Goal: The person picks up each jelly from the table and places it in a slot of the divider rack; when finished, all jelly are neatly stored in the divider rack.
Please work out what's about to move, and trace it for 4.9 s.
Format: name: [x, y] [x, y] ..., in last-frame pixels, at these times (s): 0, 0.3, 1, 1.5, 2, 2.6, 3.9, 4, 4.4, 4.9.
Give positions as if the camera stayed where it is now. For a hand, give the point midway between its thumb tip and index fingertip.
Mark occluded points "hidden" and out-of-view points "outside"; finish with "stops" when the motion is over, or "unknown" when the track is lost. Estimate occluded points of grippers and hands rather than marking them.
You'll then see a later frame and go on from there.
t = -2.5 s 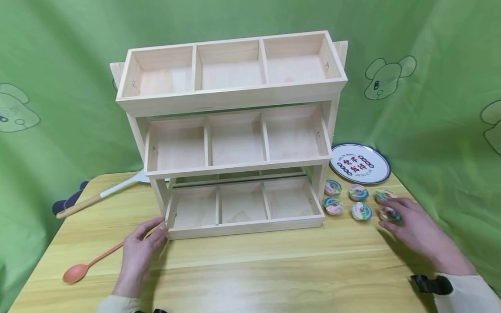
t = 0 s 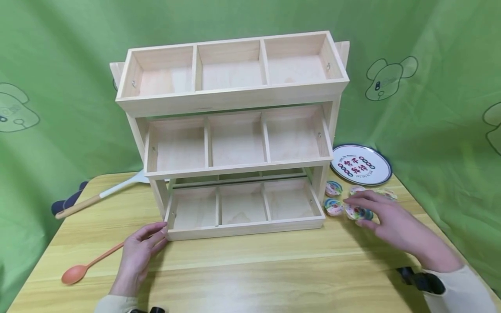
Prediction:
small jelly cup with colorful lid: [359, 212] [353, 213] [328, 205] [314, 202] [299, 201] [279, 200] [233, 199] [229, 199] [211, 198] [195, 208]
right hand: [361, 211] [353, 210] [332, 206] [318, 201] [304, 200] [284, 201] [240, 199] [235, 200] [218, 200] [204, 209]

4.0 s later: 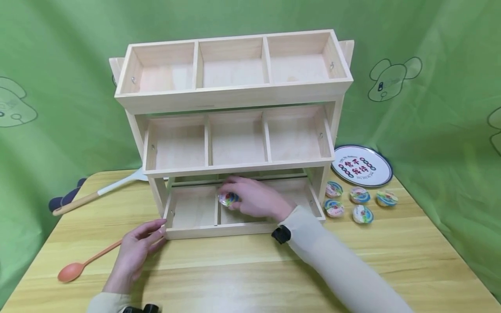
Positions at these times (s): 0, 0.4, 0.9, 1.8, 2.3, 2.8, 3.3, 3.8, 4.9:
small jelly cup with colorful lid: [229, 198] [210, 197] [194, 207] [182, 218] stops
right hand: [235, 199] [217, 199] [203, 208] [193, 218] [201, 215] [228, 209] [253, 206] [284, 208] [353, 206]

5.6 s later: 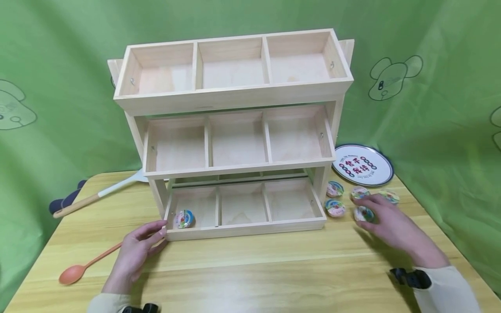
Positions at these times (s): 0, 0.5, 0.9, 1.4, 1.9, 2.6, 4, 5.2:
small jelly cup with colorful lid: [363, 214] [364, 214] [365, 213] [354, 209] [331, 210] [299, 209] [253, 210] [214, 211]
right hand: [364, 210] [366, 210] [367, 209] [357, 208] [335, 209] [305, 209] [259, 211] [221, 212]

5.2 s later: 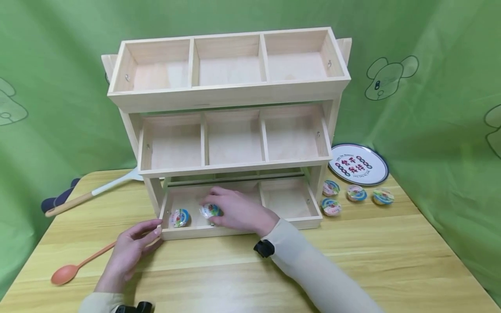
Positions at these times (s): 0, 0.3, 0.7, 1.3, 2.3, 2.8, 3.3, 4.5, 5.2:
small jelly cup with colorful lid: [211, 210] [203, 213] stops
right hand: [217, 211] [210, 214] [206, 216] [207, 214] [258, 209] [273, 207] [287, 204] [334, 201] [337, 206]

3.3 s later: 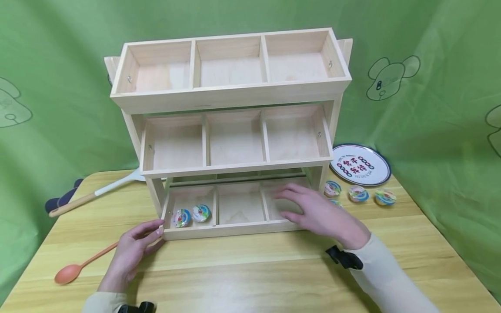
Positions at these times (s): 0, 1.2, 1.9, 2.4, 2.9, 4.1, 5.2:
small jelly cup with colorful lid: [335, 203] [335, 203] [332, 208] [336, 208] [336, 207] [307, 206] [271, 201]
right hand: [288, 204] [336, 202] [339, 207] [342, 205] [341, 205] [313, 204] [277, 199]

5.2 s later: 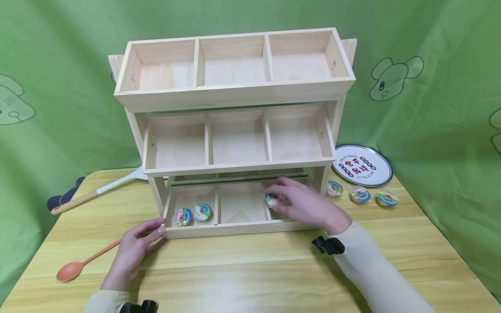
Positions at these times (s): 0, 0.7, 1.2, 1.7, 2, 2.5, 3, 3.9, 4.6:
small jelly cup with colorful lid: [273, 201] [247, 197] [234, 205] [229, 210] stops
right hand: [279, 199] [255, 198] [242, 204] [239, 209] [238, 212] [251, 205] [266, 206] [297, 209] [318, 207]

